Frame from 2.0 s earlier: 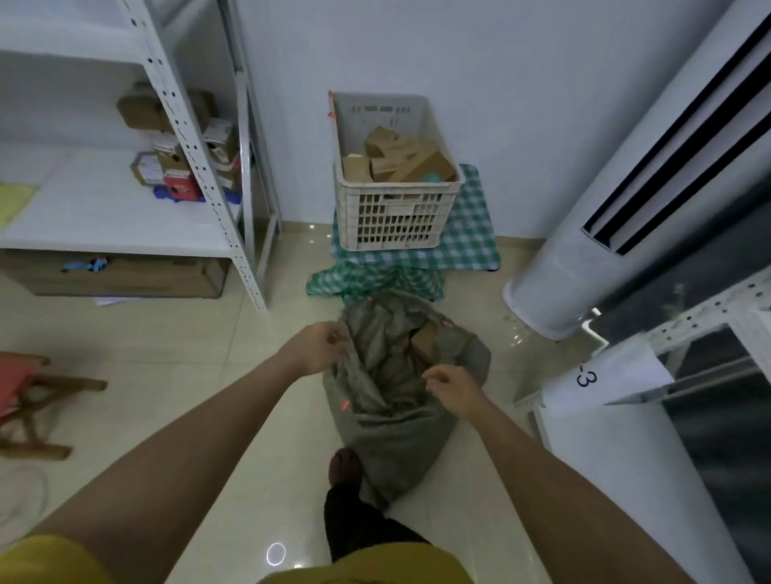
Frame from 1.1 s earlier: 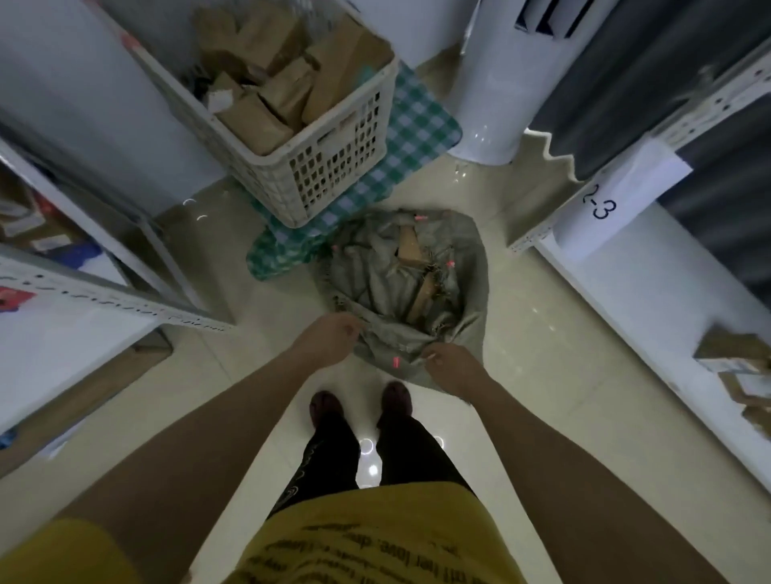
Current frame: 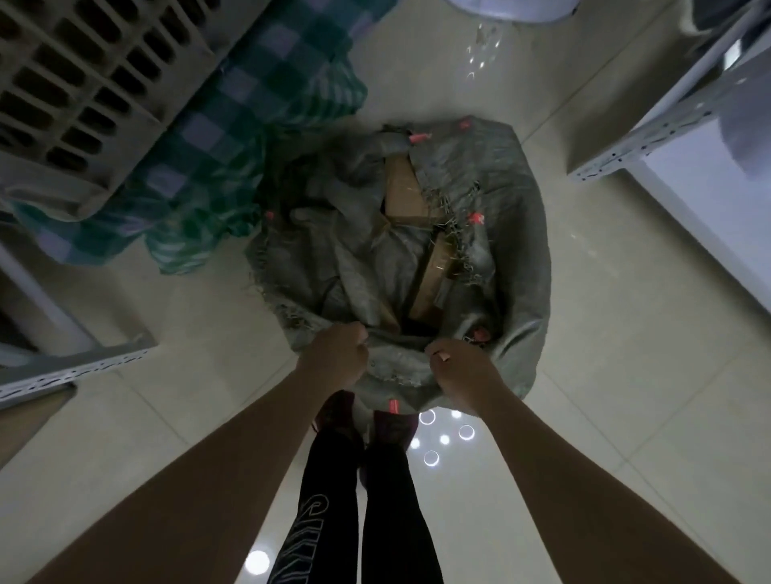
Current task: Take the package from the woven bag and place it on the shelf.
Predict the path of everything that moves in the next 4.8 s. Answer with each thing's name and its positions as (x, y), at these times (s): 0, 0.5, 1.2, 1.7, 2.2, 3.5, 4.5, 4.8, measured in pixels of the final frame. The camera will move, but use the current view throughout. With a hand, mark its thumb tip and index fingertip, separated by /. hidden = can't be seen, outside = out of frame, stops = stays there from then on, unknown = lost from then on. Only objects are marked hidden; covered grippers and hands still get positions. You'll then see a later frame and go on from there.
gray-green woven bag: (404, 259) (420, 260) (419, 262) (422, 263) (429, 259) (390, 225) (422, 254) (408, 246)
crumpled brown cardboard package with white label: hidden hidden (356, 302) (356, 302) (356, 302) (333, 245) (381, 286) (364, 278)
left hand: (361, 341)/(366, 333) (355, 309)/(375, 274) (321, 301)/(333, 280) (293, 310)/(296, 276) (321, 322)/(339, 301) (333, 289)/(313, 262) (382, 338)/(359, 295) (353, 303)/(345, 286)
right hand: (436, 355)/(424, 350) (353, 331)/(380, 294) (363, 320)/(366, 330) (346, 340)/(353, 347) (375, 329)/(404, 312) (353, 273)/(357, 248) (372, 279)/(382, 278) (353, 296)/(370, 297)

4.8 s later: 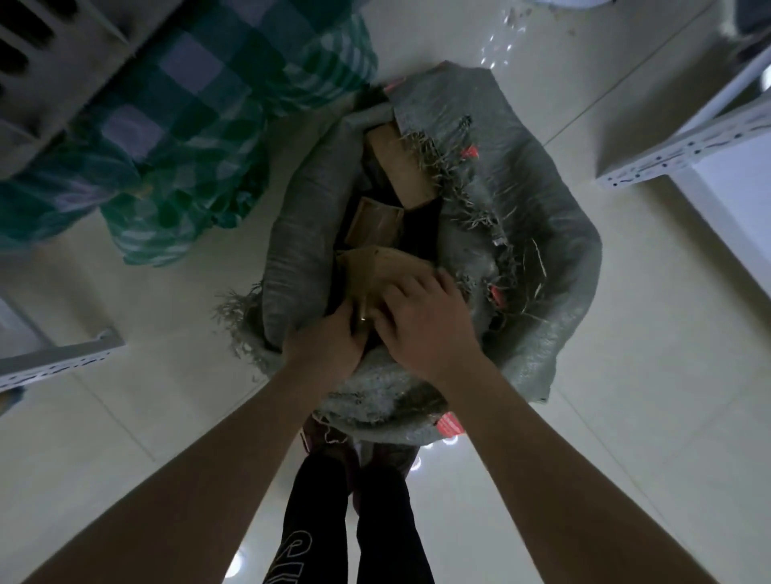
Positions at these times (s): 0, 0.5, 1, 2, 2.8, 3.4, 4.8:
gray-green woven bag: (428, 247) (423, 260) (422, 257) (411, 243) (377, 245) (418, 243) (418, 243)
crumpled brown cardboard package with white label: (383, 283) (394, 298) (387, 316) (387, 321) (368, 306) (415, 304) (413, 274)
left hand: (370, 313)/(358, 291) (367, 315)/(341, 315) (362, 311)/(335, 324) (367, 412)/(334, 332) (325, 391)/(312, 337) (399, 334)/(384, 303) (342, 274)/(328, 267)
right hand: (375, 307)/(392, 308) (375, 407)/(392, 368) (390, 446)/(395, 431) (374, 305)/(456, 265) (322, 306)/(417, 256) (387, 288)/(484, 272) (410, 305)/(440, 278)

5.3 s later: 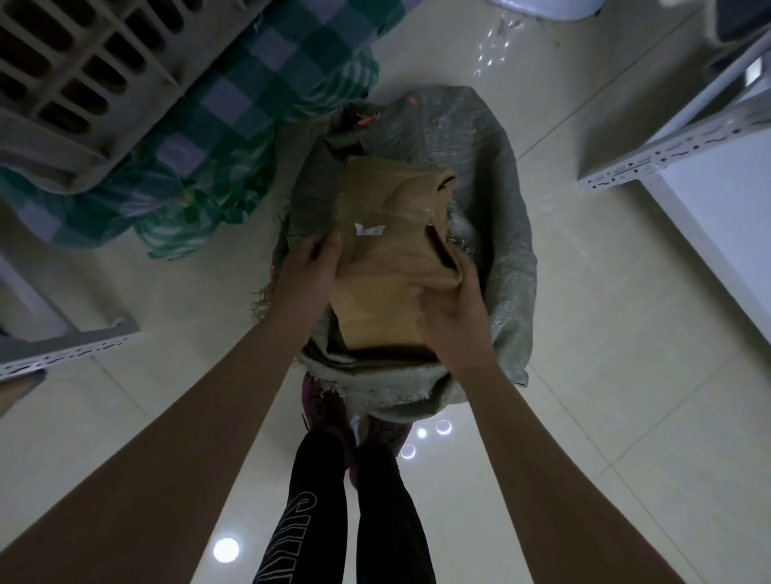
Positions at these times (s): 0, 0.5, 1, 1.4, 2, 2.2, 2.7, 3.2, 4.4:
crumpled brown cardboard package with white label: (392, 255) (392, 269) (407, 271) (414, 280) (422, 275) (423, 275) (452, 203) (540, 132) (480, 254)
left hand: (341, 226)/(335, 231) (394, 242)/(375, 222) (387, 282)/(385, 261) (365, 304)/(370, 290) (414, 288)/(401, 262) (402, 277)/(397, 269) (376, 198)/(392, 183) (452, 42)/(423, 80) (463, 187)/(423, 223)
right hand: (413, 286)/(445, 241) (435, 266)/(475, 248) (391, 261)/(422, 238) (430, 266)/(461, 243) (472, 302)/(496, 276) (469, 292)/(493, 274) (494, 220)/(549, 199) (627, 146)/(665, 126) (556, 265)/(506, 281)

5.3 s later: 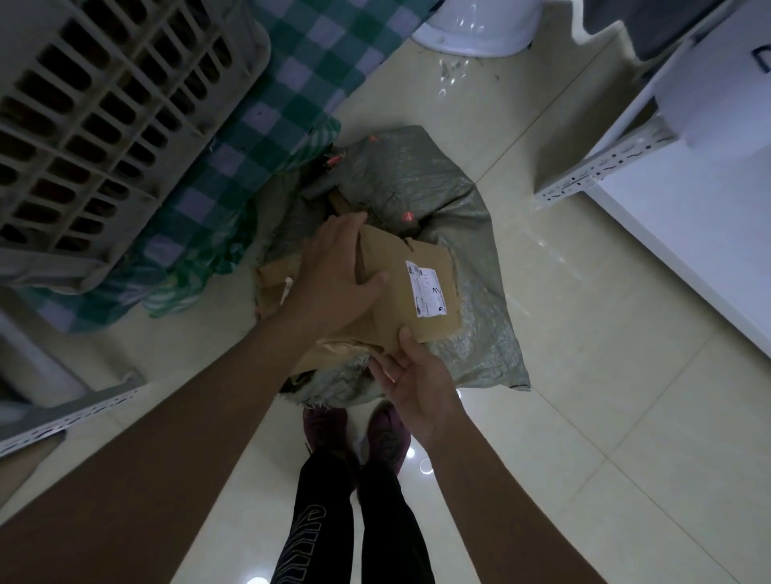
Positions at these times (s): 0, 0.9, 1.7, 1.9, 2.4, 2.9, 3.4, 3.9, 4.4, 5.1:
crumpled brown cardboard package with white label: (367, 295) (367, 310) (370, 284) (389, 270) (383, 292) (390, 281) (387, 310) (396, 307) (415, 312) (694, 543)
left hand: (387, 267)/(362, 207) (365, 280)/(349, 234) (319, 285)/(288, 271) (339, 263)/(300, 217) (390, 297)/(337, 255) (368, 295)/(357, 289) (351, 285)/(353, 283) (368, 326)/(358, 322) (384, 303)/(372, 282) (622, 551)/(551, 379)
right hand: (395, 331)/(386, 319) (355, 326)/(371, 242) (414, 239)/(414, 244) (462, 245)/(452, 255) (441, 282)/(432, 292) (444, 287)/(438, 280) (397, 310)/(407, 322) (401, 326)/(418, 332) (451, 313)/(460, 316) outside

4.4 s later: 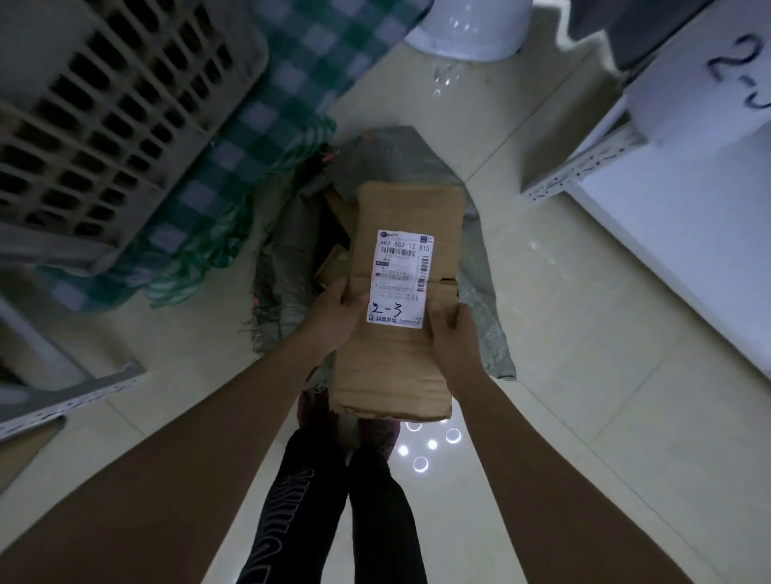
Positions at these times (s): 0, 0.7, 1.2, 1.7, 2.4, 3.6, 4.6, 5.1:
crumpled brown cardboard package with white label: (400, 299) (551, 401) outside outside outside outside outside outside
left hand: (371, 289)/(361, 271) (526, 445)/(492, 333) outside outside outside outside outside outside
right hand: (433, 298)/(442, 303) (678, 552)/(651, 521) outside outside outside outside outside outside

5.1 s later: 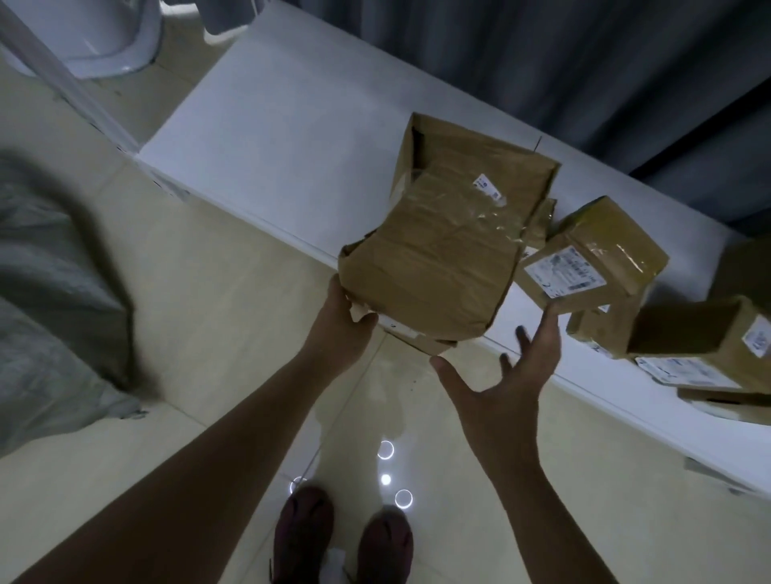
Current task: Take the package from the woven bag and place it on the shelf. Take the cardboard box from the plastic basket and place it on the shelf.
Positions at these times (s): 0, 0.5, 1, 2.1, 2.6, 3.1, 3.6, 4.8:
crumpled brown cardboard package with white label: (446, 235) (457, 219) (466, 195) (484, 141) (452, 161) (452, 161) (452, 161) hidden
left hand: (376, 311)/(354, 258) (408, 281)/(417, 191) (420, 239)/(430, 153) (448, 164)/(446, 69) (260, 273)/(271, 236) unknown
right hand: (432, 356)/(537, 296) (431, 298)/(466, 229) (447, 263)/(472, 195) (471, 173)/(521, 93) (406, 346)/(439, 262) unknown

